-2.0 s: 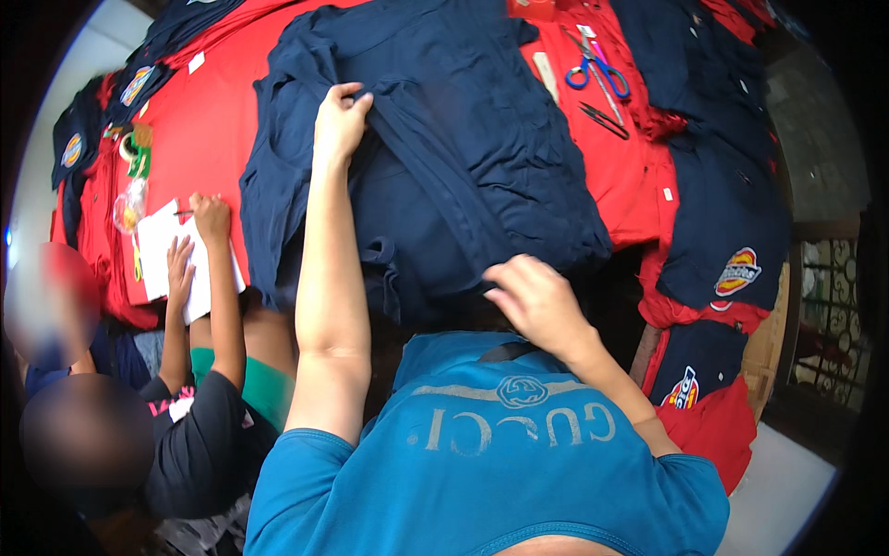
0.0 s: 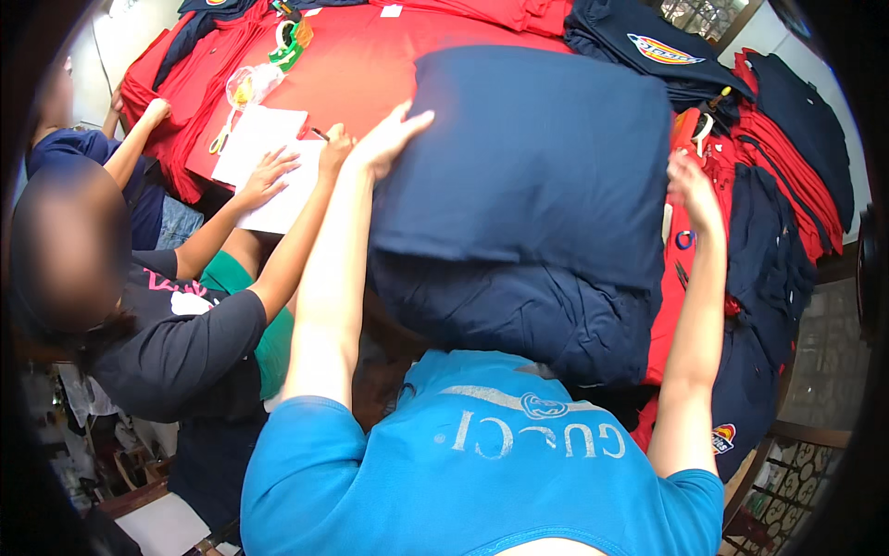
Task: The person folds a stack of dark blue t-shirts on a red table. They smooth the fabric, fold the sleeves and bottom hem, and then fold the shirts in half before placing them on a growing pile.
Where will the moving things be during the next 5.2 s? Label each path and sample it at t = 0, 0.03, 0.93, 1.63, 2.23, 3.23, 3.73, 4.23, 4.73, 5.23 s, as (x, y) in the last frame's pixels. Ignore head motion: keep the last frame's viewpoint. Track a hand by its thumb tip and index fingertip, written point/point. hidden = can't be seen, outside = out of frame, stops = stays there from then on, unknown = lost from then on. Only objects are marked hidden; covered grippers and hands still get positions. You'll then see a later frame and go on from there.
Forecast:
navy Dickies tank top: (521, 167) (523, 155) (496, 172) (511, 158) (525, 166) (515, 168) (504, 189) (515, 198) (553, 222) (505, 404)
left hand: (428, 103)/(414, 91) (427, 123)/(415, 108) (344, 203)/(354, 204) (376, 183)/(374, 178) (464, 251)/(465, 220) (503, 225)/(497, 226) (517, 379)/(505, 364) (556, 328)/(570, 316) (541, 231)/(540, 211) (481, 372)/(485, 348)
right hand: (680, 164)/(676, 153) (666, 191)/(663, 177) (698, 287)/(693, 269) (573, 247)/(573, 222) (457, 293)/(463, 240) (606, 297)/(614, 291) (569, 266)/(569, 243) (618, 244)/(618, 230) (663, 323)/(666, 311) (524, 411)/(524, 399)

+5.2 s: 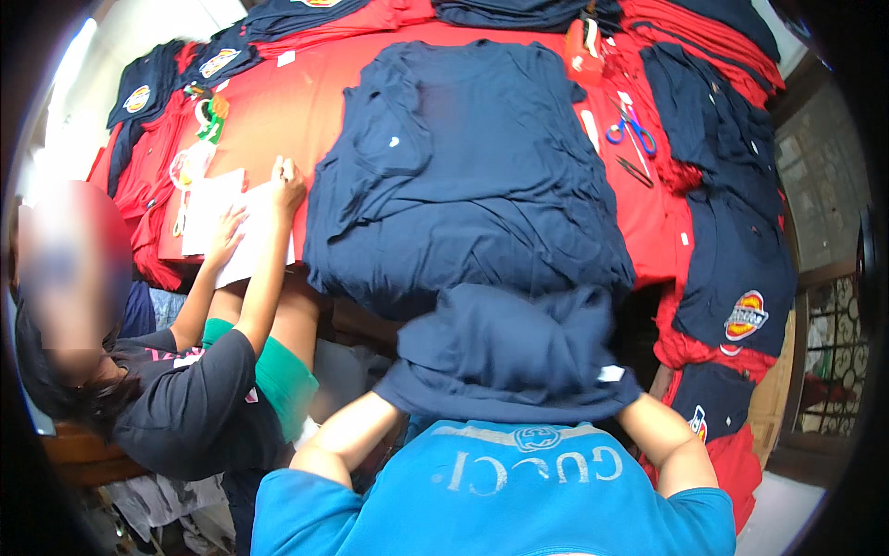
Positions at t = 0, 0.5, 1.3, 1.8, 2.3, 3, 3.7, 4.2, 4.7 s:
navy Dickies tank top: (507, 354) (499, 338) (481, 143) (484, 174) (466, 176) (476, 184) (483, 171) (465, 161) (488, 127)
left hand: (466, 331)/(460, 308) (399, 371)/(431, 342) (341, 29)/(349, 20) (369, 50)/(392, 59) (359, 174)/(357, 162) (448, 227)/(455, 212) (276, 77)/(282, 77) (558, 169)/(546, 130) (362, 130)/(369, 106)
right hand: (531, 356)/(528, 346) (654, 355)/(607, 326) (625, 1)/outside (582, 32)/(551, 42) (582, 151)/(590, 151) (549, 190)/(540, 176) (668, 73)/(649, 70) (593, 167)/(577, 162) (500, 1)/outside

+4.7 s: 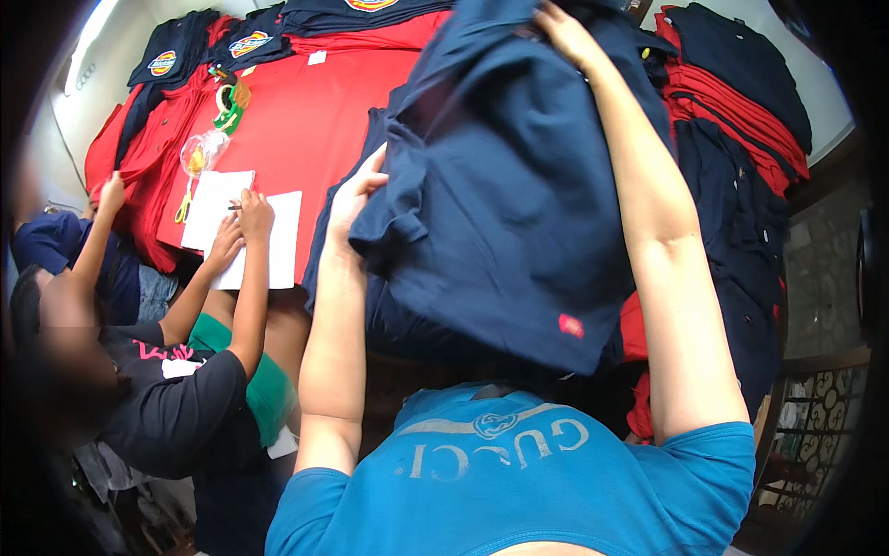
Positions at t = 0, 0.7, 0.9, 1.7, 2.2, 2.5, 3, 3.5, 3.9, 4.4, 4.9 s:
navy Dickies tank top: (507, 181) (489, 196) (494, 190) (480, 261) (488, 244) (483, 248) (487, 246) (488, 244) (487, 252) (470, 234) (484, 231)
left hand: (384, 181)/(394, 150) (384, 216)/(375, 192) (316, 242)/(314, 207) (413, 413)/(410, 398) (419, 99)/(411, 94) (425, 96)/(415, 101) (422, 98)/(415, 107) (418, 91)/(412, 98) (427, 95)/(419, 97) (380, 206)/(365, 207) (387, 279)/(382, 264)
right hand: (551, 62)/(544, 54) (605, 306)/(601, 282) (646, 302)/(649, 284) (555, 422)/(554, 416) (557, 115)/(563, 116) (542, 108)/(558, 109) (548, 94)/(554, 110) (546, 101)/(548, 104) (544, 92)/(550, 95) (461, 102)/(460, 95) (406, 226)/(389, 207)

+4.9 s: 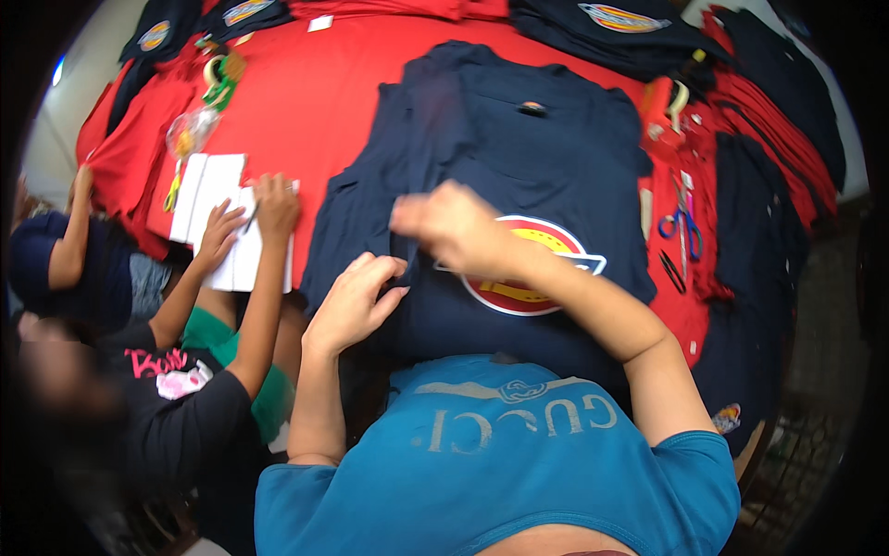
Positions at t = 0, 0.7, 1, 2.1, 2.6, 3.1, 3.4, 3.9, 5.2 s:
navy Dickies tank top: (514, 236) (525, 248) (524, 258) (521, 341) outside (636, 17) (627, 29) stops
navy Dickies tank top: hidden hidden hidden (537, 207) (537, 207) (537, 207) (541, 163) (528, 178) (491, 201)
left hand: (402, 292)/(396, 274) (400, 286)/(391, 274) (450, 320)/(456, 276) (195, 289)/(200, 275) unknown
right hand: (428, 233)/(409, 209) (637, 295)/(647, 288) (600, 328)/(610, 299) (749, 375)/(752, 347) unknown

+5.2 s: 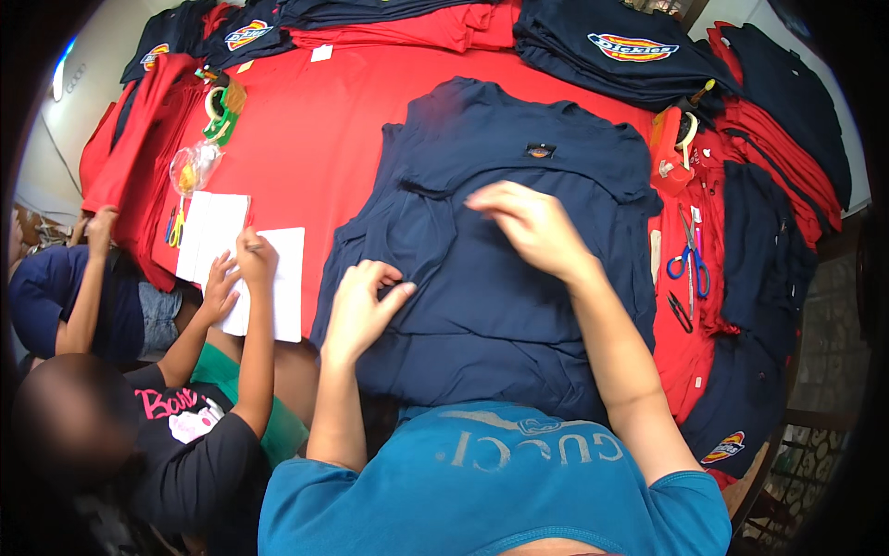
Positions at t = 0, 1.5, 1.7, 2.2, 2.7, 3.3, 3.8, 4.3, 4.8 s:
navy Dickies tank top: (500, 278) (533, 340) (563, 313) (578, 306) (529, 336) (463, 407) (510, 324) (532, 305) (506, 283)
left hand: (409, 286)/(394, 277) (476, 266)/(463, 264) (598, 224)/(592, 200) (523, 108)/(541, 99) (446, 353)/(426, 322) (296, 299)/(320, 285) (395, 227)/(369, 186) (381, 287)/(382, 283) (341, 265)/(354, 277)
right hand: (500, 210)/(479, 197) (574, 308)/(568, 290) (651, 309)/(654, 295) (617, 327)/(624, 312) (593, 379)/(613, 370) (595, 382)/(606, 362) (667, 256)/(671, 222) (650, 326)/(642, 324) (651, 304)/(650, 320)

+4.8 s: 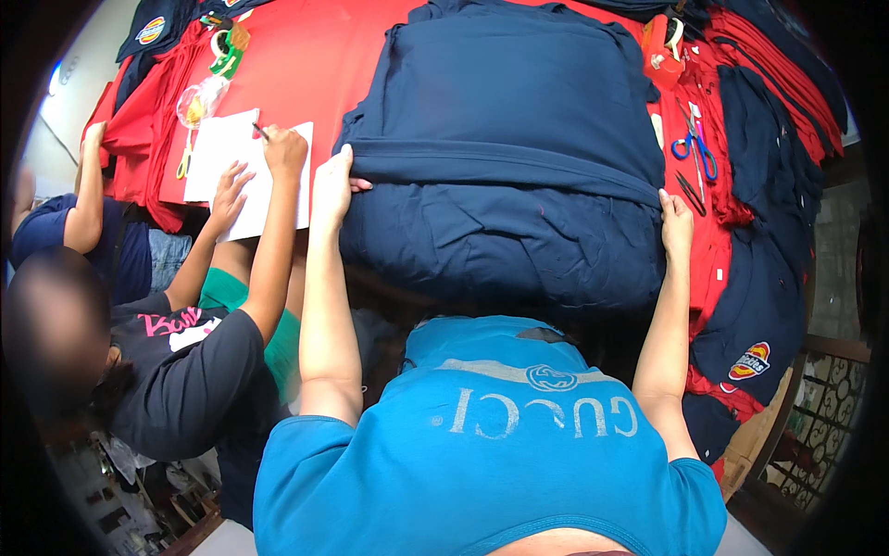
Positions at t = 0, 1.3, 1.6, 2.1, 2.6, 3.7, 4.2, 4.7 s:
navy Dickies tank top: (507, 111) (531, 221) (521, 280) (573, 318) (537, 418) (543, 407) (519, 119) (509, 125)
left hand: (347, 145)/(360, 161) (558, 410)/(563, 401) (390, 372)/(406, 372) (509, 306)/(506, 280) (449, 333)/(453, 307) (293, 390)/(274, 287) (337, 0)/outside (398, 6)/(419, 8)
right hand: (661, 189)/(661, 208) (546, 309)/(521, 291) (598, 180)/(579, 143) (634, 322)/(623, 273) (750, 470)/(789, 414) (777, 385)/(757, 326) (744, 23)/outside (642, 8)/(606, 15)

